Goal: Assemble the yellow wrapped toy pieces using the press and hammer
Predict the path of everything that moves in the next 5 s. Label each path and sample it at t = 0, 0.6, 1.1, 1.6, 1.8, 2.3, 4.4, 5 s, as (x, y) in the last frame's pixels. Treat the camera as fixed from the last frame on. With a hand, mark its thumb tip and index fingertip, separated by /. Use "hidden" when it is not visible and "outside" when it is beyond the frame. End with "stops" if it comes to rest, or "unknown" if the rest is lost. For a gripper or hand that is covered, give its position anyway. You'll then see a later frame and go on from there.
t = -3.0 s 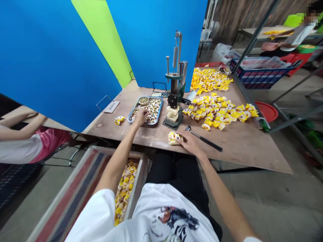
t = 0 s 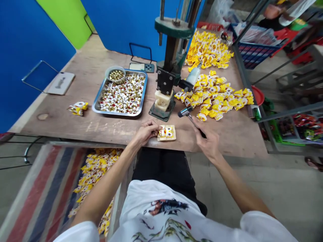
black-handled hammer: (194, 123) (199, 138) stops
yellow and white toy piece: (166, 132) (166, 131) (81, 129) (72, 99) stops
yellow and white toy piece: hidden (201, 115) (203, 116) (182, 130) (169, 131) (165, 123) (158, 110) (156, 109)
press lever with white sleeve: (193, 77) (193, 77) (193, 77) (193, 77) (193, 77) (193, 77) (180, 102) (192, 77)
left hand: (162, 129)/(157, 129) (166, 137)/(165, 127) (91, 132)/(80, 128) (104, 119)/(90, 115) (161, 141)/(155, 127) (167, 135)/(162, 123) (166, 112)/(161, 106) (158, 109)/(151, 110)
right hand: (193, 132)/(188, 122) (198, 119)/(200, 113) (197, 119)/(204, 111) (179, 132)/(182, 121) (166, 136)/(170, 125) (162, 118)/(164, 119) (144, 142)/(160, 136) unknown

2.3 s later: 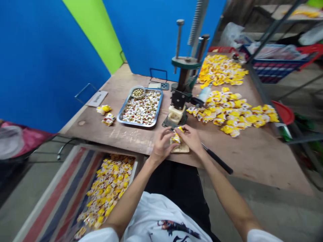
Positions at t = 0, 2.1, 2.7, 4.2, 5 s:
black-handled hammer: (212, 155) (212, 155) (212, 155) (204, 146) (199, 142)
yellow and white toy piece: (177, 135) (171, 122) (169, 121) (179, 145) (180, 145)
press lever with white sleeve: (204, 95) (192, 116) (203, 95) stops
left hand: (178, 146)/(174, 134) (178, 124)/(174, 119) (170, 122)/(164, 122) (164, 131)/(162, 132) (175, 139)/(173, 140)
right hand: (174, 129)/(176, 131) (157, 150)/(172, 146) unknown

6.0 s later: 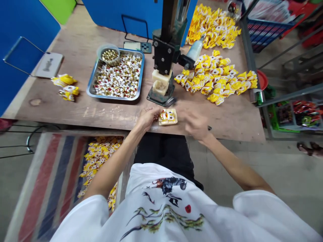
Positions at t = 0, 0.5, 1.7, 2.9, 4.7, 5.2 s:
black-handled hammer: (194, 122) (194, 113) (201, 115) stops
yellow and white toy piece: (167, 116) (165, 115) (128, 117) (44, 116) (51, 100) (51, 100)
yellow and white toy piece: (69, 93) (69, 93) (69, 93) (62, 96) (157, 88) (155, 93)
press lever with white sleeve: (194, 51) (194, 51) (194, 51) (194, 51) (195, 52) (182, 78)
left hand: (163, 111)/(155, 115) (169, 123)/(165, 112) (138, 131)/(122, 115) (61, 115)/(39, 120) (163, 93)/(160, 90) (161, 94)/(157, 92)
right hand: (192, 115)/(183, 106) (195, 116)/(193, 111) (145, 122)/(136, 111) (72, 95)/(55, 93) outside/(200, 22) (147, 119)/(163, 116)

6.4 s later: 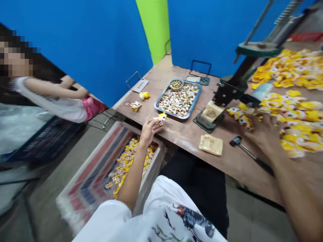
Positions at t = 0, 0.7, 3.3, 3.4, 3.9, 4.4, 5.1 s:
yellow and white toy piece: (161, 119) (145, 102) stops
yellow and white toy piece: hidden hidden (206, 113) (208, 111) (211, 140) stops
left hand: (157, 118)/(155, 119) (151, 110)/(143, 106) (213, 117)/(205, 110) (213, 117)/(204, 111) (210, 134)/(198, 135) (184, 107)/(182, 109) (179, 108)/(180, 109)
right hand: (236, 121)/(240, 116) (243, 123)/(243, 119) unknown

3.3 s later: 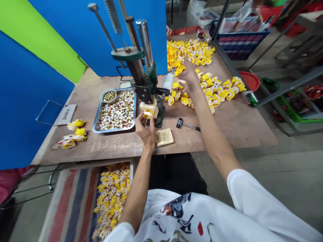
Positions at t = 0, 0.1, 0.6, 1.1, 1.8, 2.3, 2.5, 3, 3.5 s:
yellow and white toy piece: (148, 114) (148, 112) (162, 135) stops
left hand: (154, 116)/(145, 112) (153, 116)/(143, 113) (156, 132)/(151, 137) (127, 118)/(127, 120) (126, 119)/(129, 120) (125, 116)/(127, 116) (134, 116)/(133, 118) (155, 127)/(154, 132) (159, 132)/(156, 132)

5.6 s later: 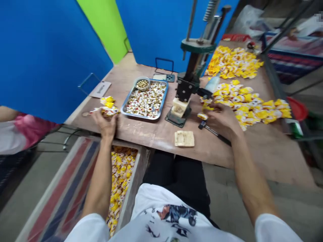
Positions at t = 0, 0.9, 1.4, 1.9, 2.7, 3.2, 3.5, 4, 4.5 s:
yellow and white toy piece: (204, 116) (176, 112) (175, 112) (176, 110) (185, 138) stops
press lever with white sleeve: (212, 85) (212, 85) (215, 75) (218, 75) (211, 85) stops
right hand: (202, 111)/(205, 110) (206, 99)/(202, 104) (228, 46)/(192, 83) (271, 31)/(217, 47) (187, 139)/(186, 133) (201, 131)/(197, 128) (203, 134)/(199, 132) (181, 130)/(180, 132) (180, 130)/(180, 131)

